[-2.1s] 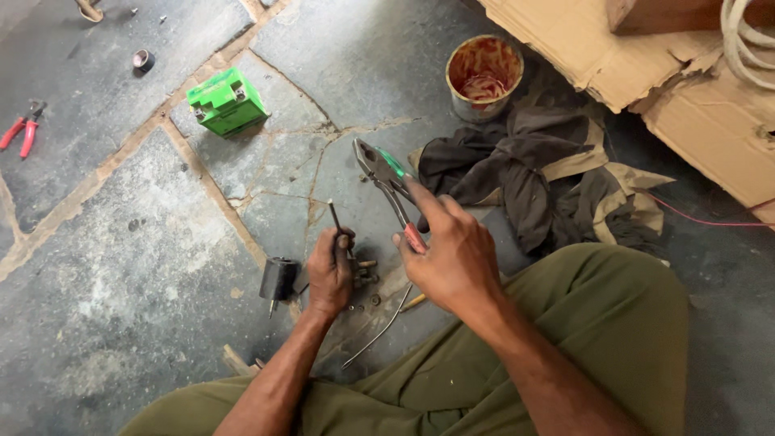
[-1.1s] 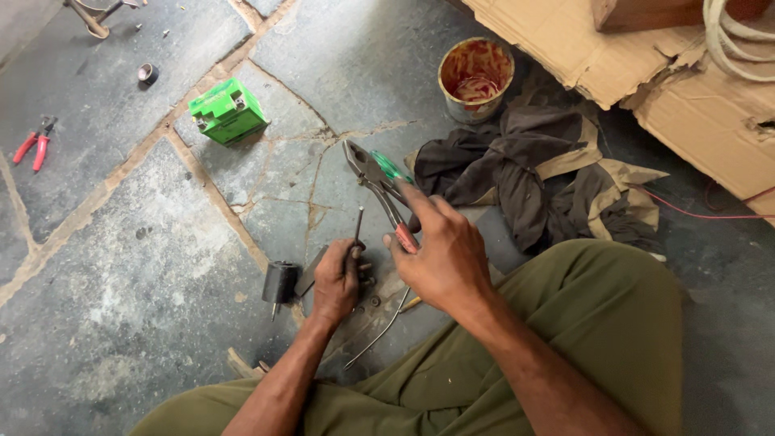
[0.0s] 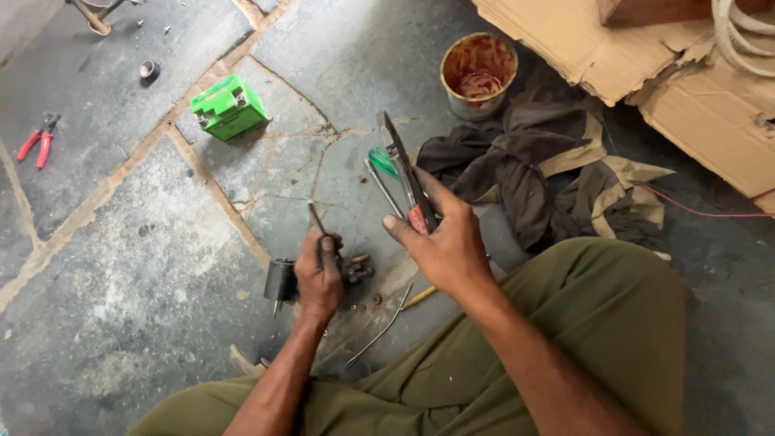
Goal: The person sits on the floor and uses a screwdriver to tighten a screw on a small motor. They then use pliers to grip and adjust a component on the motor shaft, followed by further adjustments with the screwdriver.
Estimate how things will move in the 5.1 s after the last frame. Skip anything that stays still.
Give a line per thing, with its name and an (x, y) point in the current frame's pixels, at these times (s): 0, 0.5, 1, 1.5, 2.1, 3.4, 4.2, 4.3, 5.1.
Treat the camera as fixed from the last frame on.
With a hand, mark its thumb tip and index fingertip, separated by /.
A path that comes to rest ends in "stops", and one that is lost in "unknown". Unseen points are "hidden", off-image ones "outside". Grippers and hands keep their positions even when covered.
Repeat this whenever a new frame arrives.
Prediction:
red-handled combination pliers: (406, 176) (400, 180) (404, 181) (396, 178) (359, 227) (410, 231) hidden hidden (417, 248)
green-handled screwdriver: (397, 173) (397, 173) (397, 173) (397, 173) (397, 173) (397, 173) (397, 173) (397, 173) (341, 235)
small black motor part with copper studs: (355, 269) (357, 270) (365, 269) (358, 270) (365, 272) (353, 271) (282, 301) (286, 291) (288, 251)
short thin metal rod: (320, 225) (327, 225) (351, 235) (351, 230) (360, 229) (350, 178) stops
left hand: (328, 238)/(334, 239) (337, 240)/(335, 231) (355, 250)/(355, 240) (353, 248)/(354, 240) (354, 251)/(354, 245) (370, 287)/(343, 258) (302, 316)/(291, 287) (302, 301)/(303, 290) (298, 234)/(299, 235)
right hand: (388, 222)/(410, 175) (382, 220)/(410, 177) (386, 222)/(411, 180) (384, 227)/(408, 175) (379, 268)/(378, 214) (410, 267)/(416, 239) (403, 297)/(381, 271) (407, 285)/(396, 253) (413, 207)/(416, 187)

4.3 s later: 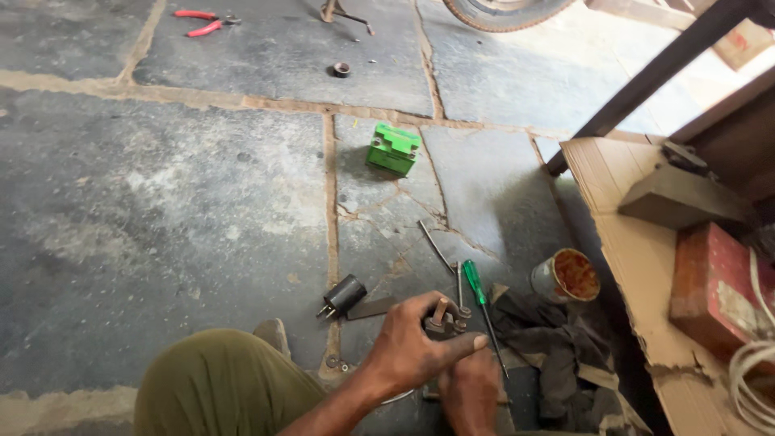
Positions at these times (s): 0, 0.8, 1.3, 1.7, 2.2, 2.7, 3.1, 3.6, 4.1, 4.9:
green-handled screwdriver: (486, 314) (488, 306) (476, 312) (533, 331) (514, 328) (442, 343) (416, 345) (414, 344) (419, 344) (409, 354)
small black motor part with copper studs: (444, 321) (391, 271) (403, 277) (398, 280) (389, 275) (369, 266) (364, 259) (367, 271) stops
left hand: (476, 344)/(451, 328) (424, 269)/(404, 264) (385, 254)/(409, 262) (388, 253)/(402, 258) (377, 249)/(387, 262) (353, 239)/(364, 249) (346, 232)/(360, 244) (355, 239)/(362, 247) (361, 245)/(366, 252) (356, 252)/(368, 258)
right hand: (447, 367)/(459, 335) (493, 311)/(502, 297) (470, 310)/(484, 299) (529, 329)/(536, 321) (501, 346)/(512, 321) (425, 388)/(431, 365) (422, 387)/(425, 353) (437, 395)/(418, 356) (432, 386)/(421, 352) (410, 368)/(400, 353)

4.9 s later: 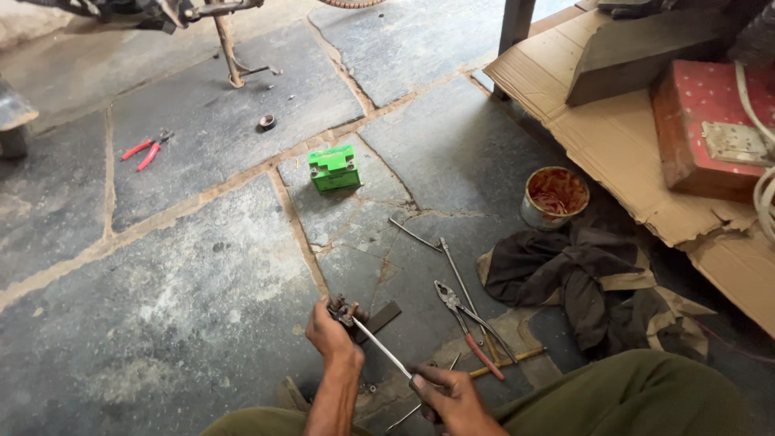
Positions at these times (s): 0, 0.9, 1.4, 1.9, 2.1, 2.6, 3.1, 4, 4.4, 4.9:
green-handled screwdriver: (406, 372) (396, 354) (396, 357) (401, 369) (407, 370) (400, 363) (416, 344) (408, 360) stops
small black motor part with copper studs: (344, 312) (323, 305) (334, 304) (342, 298) (349, 302) (349, 304) (349, 302) stops
left hand: (322, 300)/(336, 300) (291, 297)/(327, 289) (296, 293)/(341, 290) (313, 281)/(348, 291) (329, 283)/(354, 294) (328, 291)/(353, 297) (326, 279)/(357, 287) (331, 279)/(363, 279) (329, 282)/(360, 282) (332, 281)/(363, 289)
right hand: (413, 383)/(406, 372) (413, 386)/(402, 349) (414, 391)/(402, 353) (417, 377)/(404, 360) (417, 379)/(402, 355) (408, 387)/(401, 355) (426, 366)/(419, 340) (415, 365)/(405, 351) (417, 364)/(404, 350) (424, 365)/(407, 354)

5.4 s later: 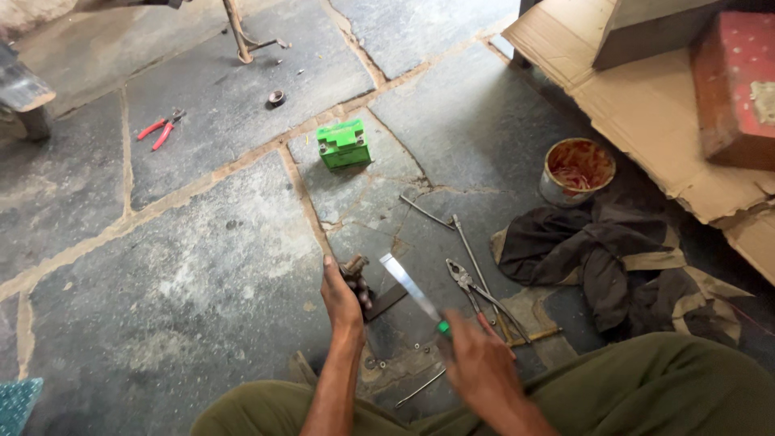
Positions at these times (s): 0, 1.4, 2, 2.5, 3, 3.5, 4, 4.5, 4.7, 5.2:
green-handled screwdriver: (436, 317) (384, 300) (406, 303) (421, 305) (406, 321) (433, 311) (438, 310) (434, 283) (438, 302) (441, 292)
small black motor part with copper studs: (354, 271) (421, 305) (384, 268) (358, 276) (340, 278) (410, 296) (413, 302) (416, 307) stops
short thin metal rod: (426, 213) (426, 213) (426, 213) (426, 213) (426, 213) (426, 213) (426, 213) (426, 213) (426, 213) (420, 232)
left hand: (326, 260)/(357, 267) (402, 275)/(426, 303) (380, 284)/(381, 256) (338, 263)/(348, 265) (319, 267)/(333, 262) (422, 289)/(406, 288) (417, 292)/(407, 289) (414, 239)/(406, 235) (424, 220)/(430, 202) (410, 233)/(414, 225)
right hand: (443, 345)/(448, 322) (432, 319)/(432, 301) (386, 377)/(382, 361) (420, 319)/(428, 295) (420, 348)/(414, 310) (444, 338)/(449, 323) (466, 313)/(479, 284) (427, 313)/(434, 299) (425, 329)/(420, 314) (427, 328)/(425, 312)

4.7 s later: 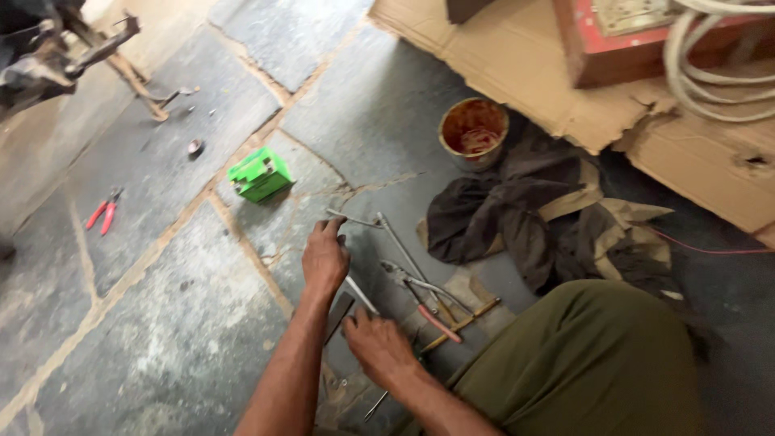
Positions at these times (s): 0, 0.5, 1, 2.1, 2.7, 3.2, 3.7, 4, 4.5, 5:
short thin metal rod: (352, 218) (354, 246) (350, 262) (326, 304) (334, 304) (339, 303) (361, 301) (351, 310) (340, 306) (346, 298)
left hand: (339, 239)/(342, 220) (337, 252)/(340, 244) (333, 291)/(330, 279) (314, 304)/(319, 301) (327, 307)/(329, 303) (331, 306)/(334, 300) (350, 322)/(347, 316) (346, 330)/(348, 317) (346, 322)/(344, 313) (348, 321)/(349, 314)
right hand: (363, 344)/(355, 331) (366, 342)/(359, 328) (361, 354)/(360, 327) (349, 355)/(358, 306) (352, 349)/(363, 304) (356, 346)/(365, 306) (365, 332)/(363, 303) (365, 335)/(366, 300) (358, 343)/(366, 299) (415, 342)/(424, 295)

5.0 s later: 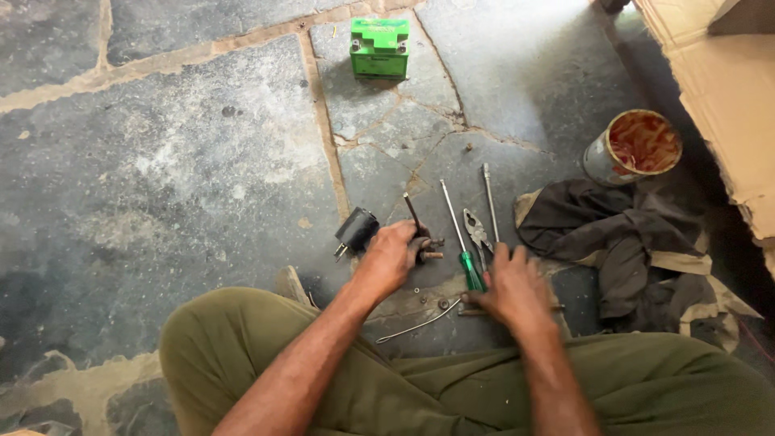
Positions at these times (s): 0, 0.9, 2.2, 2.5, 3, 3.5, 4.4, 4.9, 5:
red-handled combination pliers: (483, 248) (479, 245) (480, 245) (480, 245) (485, 236) (532, 197) (485, 221) (487, 225) (538, 235)
right hand: (471, 292)/(502, 253) (486, 298)/(499, 243) (483, 288)/(498, 239) (481, 288)/(497, 240) (488, 257)/(503, 251) (530, 227)/(522, 207) (483, 261)/(508, 208) (500, 275)/(528, 213) (520, 279)/(580, 224)

